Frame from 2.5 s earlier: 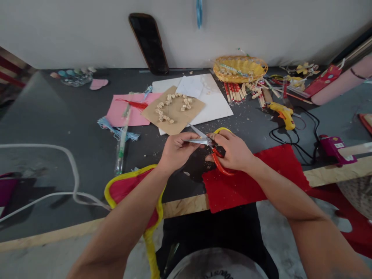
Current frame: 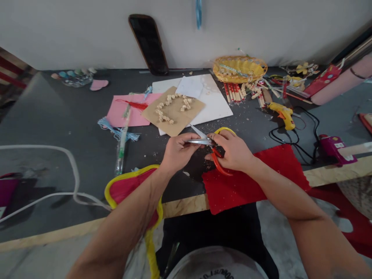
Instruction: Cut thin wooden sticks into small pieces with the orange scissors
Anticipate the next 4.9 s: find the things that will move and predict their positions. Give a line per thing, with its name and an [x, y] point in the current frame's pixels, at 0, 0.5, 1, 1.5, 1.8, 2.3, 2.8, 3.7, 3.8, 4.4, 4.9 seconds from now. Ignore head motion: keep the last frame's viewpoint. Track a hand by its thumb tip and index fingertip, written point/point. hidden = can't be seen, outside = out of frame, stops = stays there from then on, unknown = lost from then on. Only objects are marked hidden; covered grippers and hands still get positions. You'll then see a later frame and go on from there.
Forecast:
orange-handled scissors: [213, 144] [222, 131] [236, 120] [234, 122] [232, 122] [230, 120] [214, 140] [212, 143] [212, 143] [214, 137] [213, 142]
short wooden stick piece: hidden hidden hidden hidden hidden [205, 139] [192, 135] [192, 135] [192, 135] [195, 133] [193, 136]
left hand: [201, 143]/[204, 145] [202, 138]/[203, 137] [203, 144]/[203, 145] [196, 141]/[201, 141] [206, 151]/[207, 152] [205, 138]/[203, 137] [198, 135]/[192, 133] [200, 138]/[193, 136] [201, 138]/[193, 136] [198, 136]/[194, 134] [200, 138]/[195, 137]
right hand: [205, 158]/[208, 136] [214, 142]/[217, 124] [229, 129]/[236, 108] [230, 131]/[235, 110] [229, 131]/[233, 113] [225, 130]/[230, 109] [208, 152]/[208, 127] [205, 157]/[205, 134] [205, 157]/[205, 134] [206, 152]/[209, 131] [206, 155]/[208, 133]

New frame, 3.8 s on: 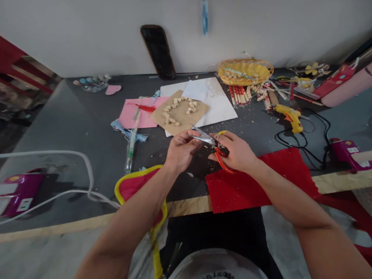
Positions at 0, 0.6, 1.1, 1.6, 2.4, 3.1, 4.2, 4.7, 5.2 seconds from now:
orange-handled scissors: [216, 145] [218, 139] [217, 144] [226, 134] [227, 133] [218, 143] stops
right hand: [209, 158]/[209, 136] [210, 154]/[213, 133] [210, 157]/[212, 135] [217, 143]/[220, 126] [219, 142]/[221, 125] [212, 151]/[212, 131] [209, 156]/[211, 135] [211, 151]/[214, 134] [207, 157]/[211, 134]

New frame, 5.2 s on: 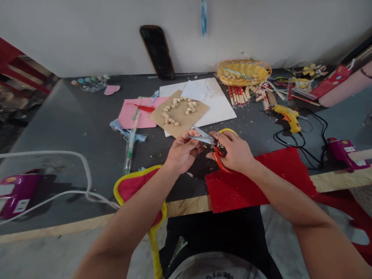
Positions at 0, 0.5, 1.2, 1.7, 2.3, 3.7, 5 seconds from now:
orange-handled scissors: [216, 143] [215, 144] [215, 143] [215, 144] [219, 140] [216, 144] [239, 123]
left hand: [202, 140]/[198, 139] [203, 139]/[198, 138] [204, 140]/[200, 138] [205, 141]/[201, 139] [202, 137]/[200, 138] [204, 139]/[200, 140] [200, 138]/[205, 136]
right hand: [206, 156]/[211, 134] [206, 155]/[210, 134] [206, 155]/[210, 134] [207, 156]/[211, 136] [210, 152]/[214, 131] [208, 157]/[210, 135] [228, 127]/[231, 118]

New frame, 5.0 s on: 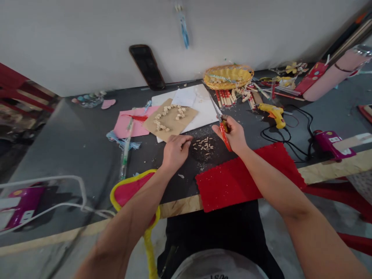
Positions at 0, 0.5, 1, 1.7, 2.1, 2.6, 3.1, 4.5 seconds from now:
orange-handled scissors: [223, 124] [216, 125] [217, 126] [205, 141] [204, 142] [205, 142] [205, 142] [204, 146]
short wooden stick piece: hidden [196, 140] [196, 138] [185, 138] [184, 138] [184, 138] [186, 139] [185, 142]
left hand: [189, 142]/[194, 140] [196, 141]/[199, 143] [196, 138]/[196, 139] [189, 138]/[186, 137] [189, 139]/[186, 138] [188, 138]/[185, 137] [189, 141]/[186, 137] [187, 142]/[189, 142]
right hand: [213, 129]/[216, 120] [210, 132]/[213, 123] [210, 133]/[213, 123] [202, 150]/[200, 135] [201, 151]/[201, 136] [201, 151]/[201, 135] [201, 150]/[201, 134] [200, 153]/[200, 139]

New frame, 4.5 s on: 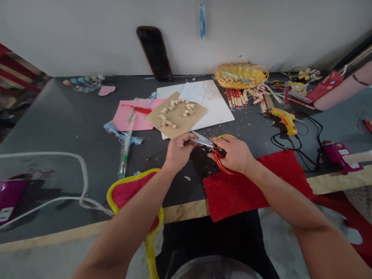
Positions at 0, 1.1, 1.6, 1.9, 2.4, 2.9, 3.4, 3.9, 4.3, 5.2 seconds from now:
orange-handled scissors: [214, 147] [227, 133] [227, 131] [225, 131] [225, 131] [232, 125] [221, 136] [218, 140] stops
short wooden stick piece: [195, 141] [203, 141] hidden hidden hidden hidden hidden hidden hidden hidden
short wooden stick piece: hidden hidden hidden hidden [214, 138] [213, 135] [199, 131] [199, 135] stops
left hand: [197, 141]/[199, 141] [200, 143]/[206, 142] [207, 142]/[211, 143] [206, 141]/[208, 143] [210, 141]/[213, 141] [213, 137]/[213, 137] [202, 131]/[200, 130] [204, 136]/[202, 137] stops
right hand: [210, 155]/[211, 139] [221, 137]/[223, 125] [221, 136]/[224, 123] [221, 136]/[223, 124] [222, 136]/[222, 124] [225, 132]/[228, 120] [218, 145]/[217, 129] [213, 152]/[213, 134] stops

